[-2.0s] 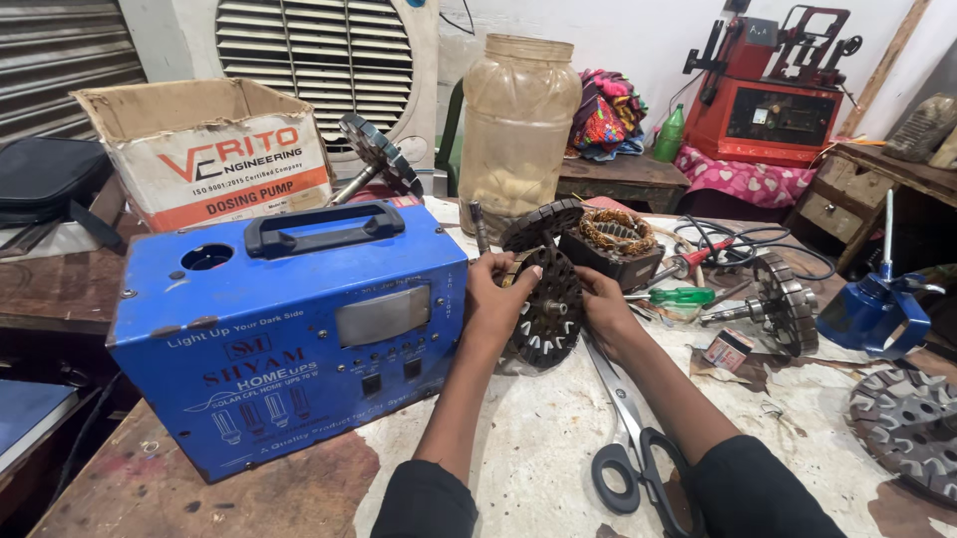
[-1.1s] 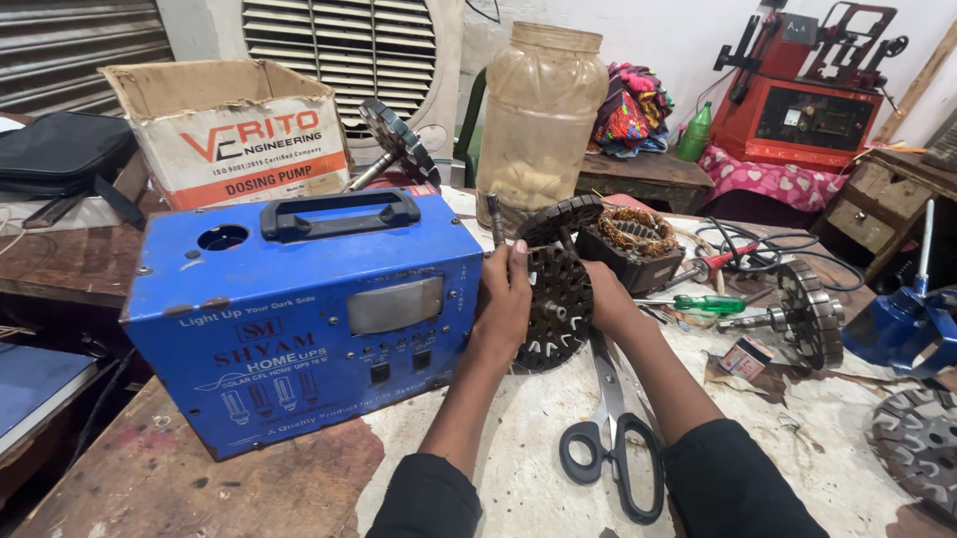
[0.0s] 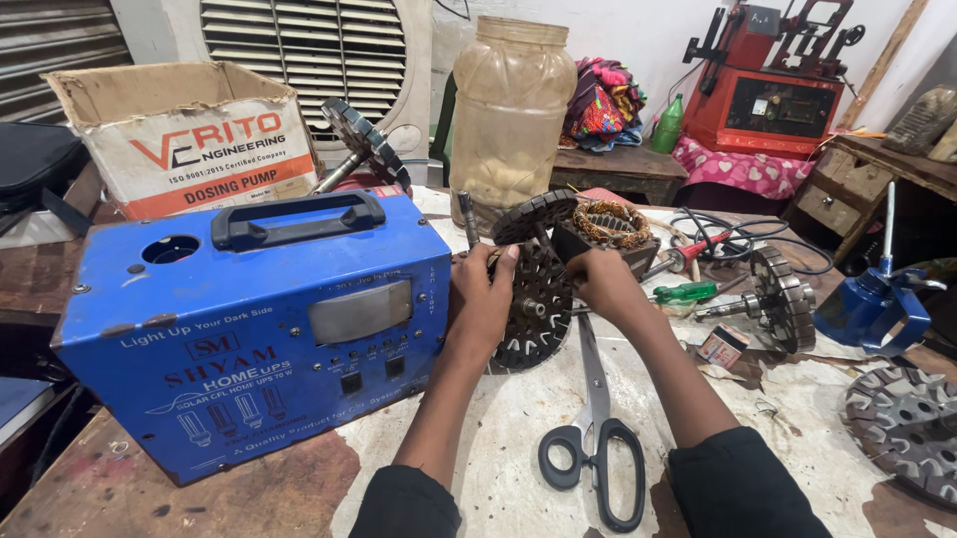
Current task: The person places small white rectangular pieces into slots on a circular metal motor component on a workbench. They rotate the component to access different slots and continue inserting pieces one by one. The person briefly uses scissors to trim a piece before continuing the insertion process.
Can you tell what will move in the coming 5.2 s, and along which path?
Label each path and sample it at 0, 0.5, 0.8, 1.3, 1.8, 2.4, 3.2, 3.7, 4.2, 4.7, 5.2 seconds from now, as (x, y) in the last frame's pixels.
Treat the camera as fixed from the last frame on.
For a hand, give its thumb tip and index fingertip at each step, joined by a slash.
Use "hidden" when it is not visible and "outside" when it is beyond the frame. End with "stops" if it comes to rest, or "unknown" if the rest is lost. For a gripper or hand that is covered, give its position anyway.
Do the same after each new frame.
small white insulation piece: hidden hidden (567, 242) (545, 243) (531, 253) (528, 255) (530, 265) (530, 264) (522, 267) (514, 271) hidden
left hand: (513, 249)/(502, 256) (515, 247)/(504, 254) (511, 244)/(513, 247) (513, 249)/(511, 253) (520, 253)/(511, 251) (519, 254)/(506, 248) (501, 251)/(505, 252) (499, 257)/(505, 256) (494, 258)/(499, 258) (501, 249)/(498, 270) (536, 263)/(486, 258)
right hand: (579, 285)/(568, 272) (580, 298)/(579, 284) (572, 237)/(573, 233) (546, 236)/(548, 231) (534, 248)/(543, 255) (531, 282)/(524, 240) (535, 266)/(536, 263) (528, 263)/(532, 260) (525, 259)/(528, 260) (518, 266)/(535, 266) (583, 277)/(576, 259)

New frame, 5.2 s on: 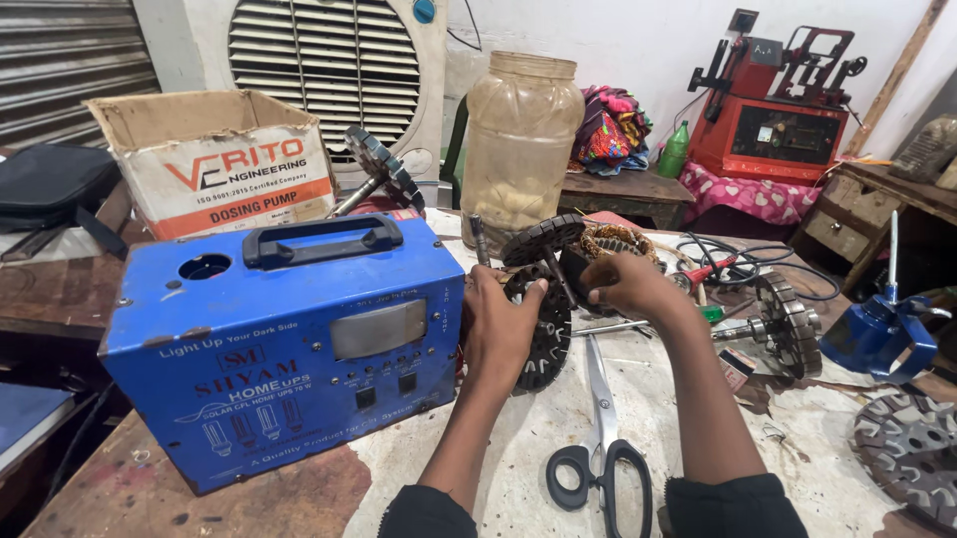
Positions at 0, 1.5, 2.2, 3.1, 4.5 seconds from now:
left hand: (544, 283)/(495, 277) (504, 275)/(513, 283) (510, 274)/(508, 281) (508, 276)/(508, 289) (500, 267)/(511, 268)
right hand: (591, 299)/(583, 280) (536, 327)/(527, 299) (542, 314)/(535, 289) (574, 311)/(572, 296) (532, 256)/(534, 242)

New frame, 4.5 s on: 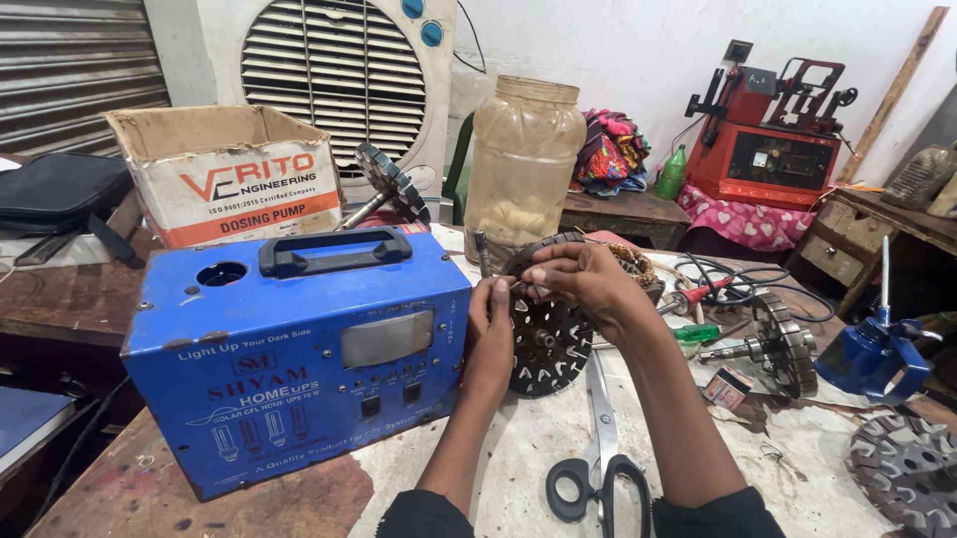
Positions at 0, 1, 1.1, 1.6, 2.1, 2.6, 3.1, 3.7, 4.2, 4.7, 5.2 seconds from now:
small white insulation piece: (537, 279) (552, 292) (548, 290) (523, 284) (549, 288) (547, 295) (542, 296) hidden hidden hidden hidden
left hand: (501, 281)/(512, 283) (536, 292)/(540, 282) (533, 290)/(537, 287) (509, 280)/(511, 292) (514, 289)/(512, 272) (506, 287)/(518, 279) (501, 288)/(513, 283) (504, 289)/(513, 281) (493, 289)/(508, 284) (493, 289)/(507, 285) (525, 288)/(496, 289)
right hand: (533, 272)/(534, 258) (549, 278)/(538, 270) (546, 279)/(534, 272) (525, 296)/(520, 287) (558, 284)/(558, 285) (553, 293)/(559, 298) (548, 294)/(551, 298) (546, 291)/(557, 304) (531, 295)/(553, 306) (524, 304)/(556, 298) (540, 274)/(524, 282)

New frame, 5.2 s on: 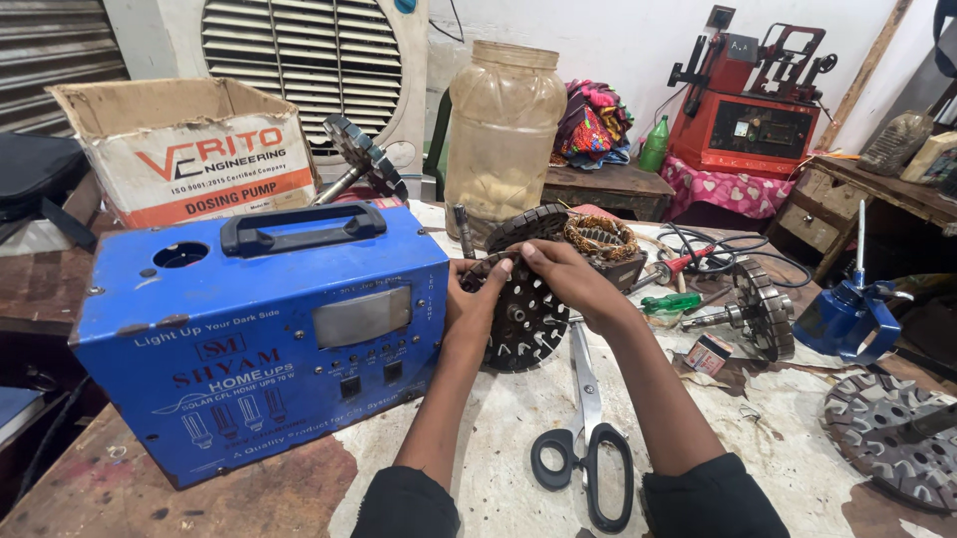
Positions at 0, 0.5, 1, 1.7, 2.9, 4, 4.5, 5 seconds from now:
small white insulation piece: hidden hidden hidden hidden (573, 262) (511, 245) (507, 249) (508, 255)
left hand: (508, 264)/(480, 266) (515, 268)/(490, 253) (516, 270)/(496, 261) (472, 253)/(487, 267) (511, 266)/(510, 243) (497, 253)/(505, 259) (482, 244)/(496, 253) (501, 254)/(489, 247)
right hand: (524, 249)/(507, 258) (533, 240)/(511, 253) (574, 304)/(564, 297) (561, 313)/(576, 306) (579, 261)/(574, 254) (517, 269)/(513, 234) (530, 259)/(527, 248) (515, 276)/(505, 238)

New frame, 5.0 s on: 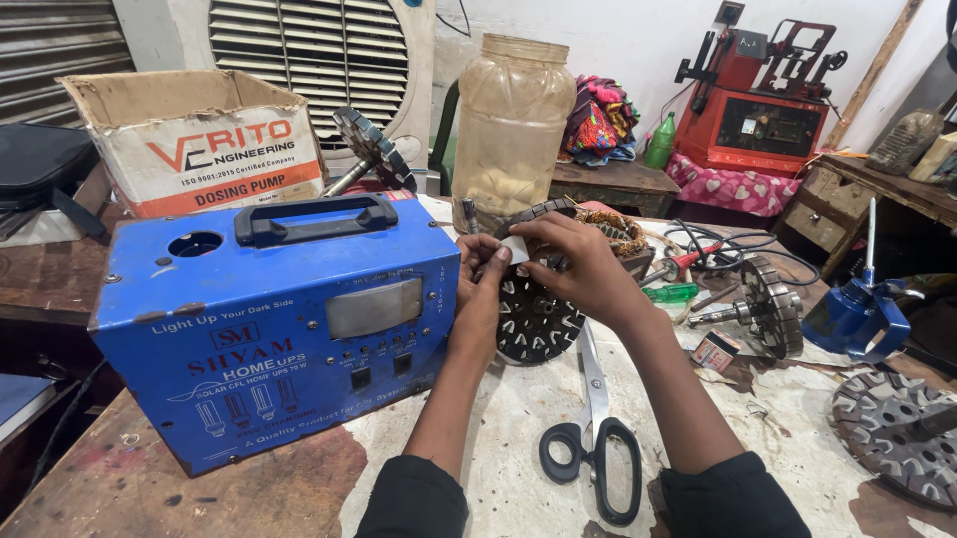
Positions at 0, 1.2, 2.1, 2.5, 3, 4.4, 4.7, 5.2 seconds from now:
dark slotted motor stator with white inserts: (534, 309) (543, 304) (540, 307) (537, 306) (529, 309) (513, 305) (513, 305) (528, 309)
small white insulation piece: (514, 250) (551, 265) (548, 266) hidden hidden hidden hidden hidden
left hand: (507, 249)/(496, 242) (510, 259)/(526, 247) (512, 256)/(517, 256) (501, 251)/(504, 254) (530, 262)/(499, 245) (486, 250)/(469, 256) (484, 252)/(468, 259) (477, 258)/(475, 256)
right hand: (521, 271)/(512, 233) (565, 265)/(567, 268) (557, 263)/(562, 272) (595, 230)/(599, 252) (526, 268)/(526, 267) (530, 333)/(515, 311) (526, 316)/(524, 285) (514, 281)/(515, 242)

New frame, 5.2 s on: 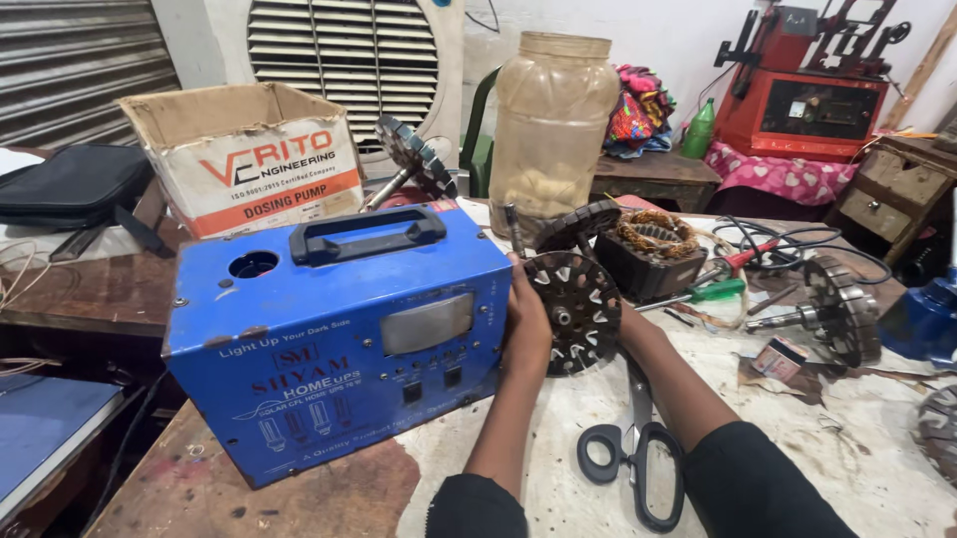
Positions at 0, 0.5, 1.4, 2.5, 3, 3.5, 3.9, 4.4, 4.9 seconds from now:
dark slotted motor stator with white inserts: (568, 312) (574, 312) (576, 314) (576, 321) (609, 362) (604, 363) (583, 333) (592, 341) (581, 330)
rusty brown slotted stator with shaft: (516, 236) (516, 236) (516, 236) (516, 236) (618, 279) (664, 225) (760, 309) stops
left hand: (516, 261)/(513, 259) (524, 258)/(525, 259) (541, 256)/(537, 267) (527, 262)/(531, 280) (563, 288)/(566, 299) (552, 294)/(554, 306) (535, 280)/(526, 289) (545, 282)/(536, 294) (531, 272)/(530, 270)
right hand: (553, 284)/(554, 243) (564, 265)/(544, 262) (569, 254)/(551, 264) (568, 290)/(547, 273) (620, 271)/(630, 258) (692, 181)/(700, 183) (755, 164)/(752, 156) (568, 298)/(570, 299) (591, 260)/(582, 250)

